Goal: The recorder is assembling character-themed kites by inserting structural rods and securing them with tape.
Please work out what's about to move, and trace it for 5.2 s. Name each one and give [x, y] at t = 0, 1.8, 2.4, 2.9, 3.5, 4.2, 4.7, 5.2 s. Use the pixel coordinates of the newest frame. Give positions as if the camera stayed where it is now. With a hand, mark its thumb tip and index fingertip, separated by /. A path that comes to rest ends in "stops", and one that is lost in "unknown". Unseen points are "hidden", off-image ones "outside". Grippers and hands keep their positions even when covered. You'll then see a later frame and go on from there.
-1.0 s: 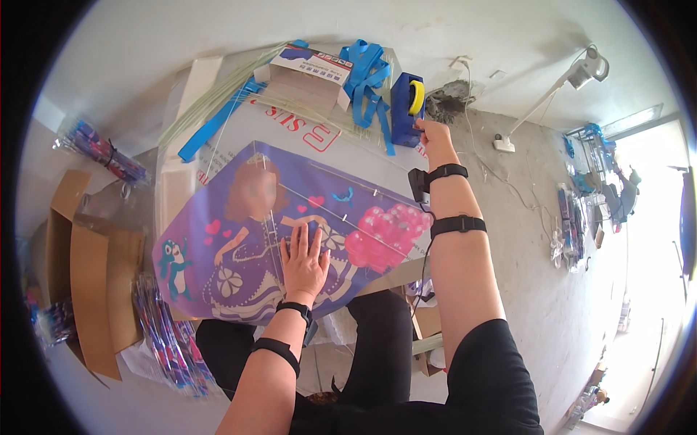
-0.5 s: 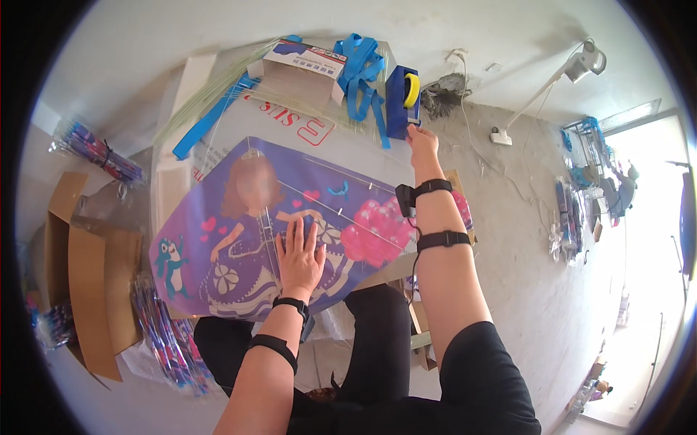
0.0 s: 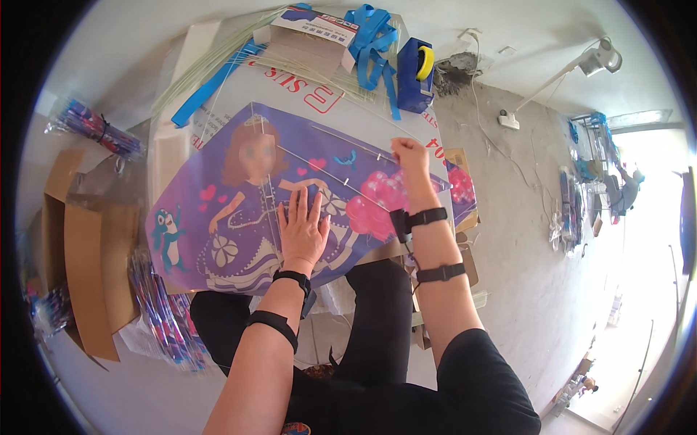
thin white kite rod: [270, 212] [270, 212] [270, 212] [270, 212] [282, 181] [226, 176] [224, 179] [229, 174]
thin kite rod with white connector: [344, 183] [344, 183] [344, 183] [351, 182] [369, 180] [384, 164] [388, 152] hidden
small piece of clear tape: [393, 146] [378, 151] hidden hidden hidden hidden hidden hidden
right hand: [393, 139]/[392, 142] [375, 153]/[387, 156] [382, 143]/[389, 156] [381, 207]/[388, 201] [399, 211]/[403, 211] [403, 155]/[404, 154] [425, 172]/[437, 163] [444, 185]/[445, 189]

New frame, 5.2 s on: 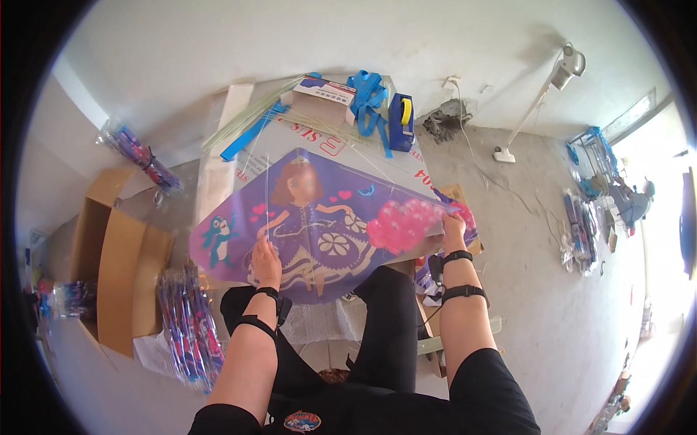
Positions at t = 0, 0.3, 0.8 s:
purple princess kite: [310, 225] [324, 228] [382, 274]
thin white kite rod: [267, 203] [287, 207] [318, 214]
left hand: [268, 244]/[264, 237] [284, 242]/[281, 233] [315, 245]/[311, 237]
right hand: [443, 212]/[444, 216] [471, 215]/[472, 216] [459, 247]/[461, 240]

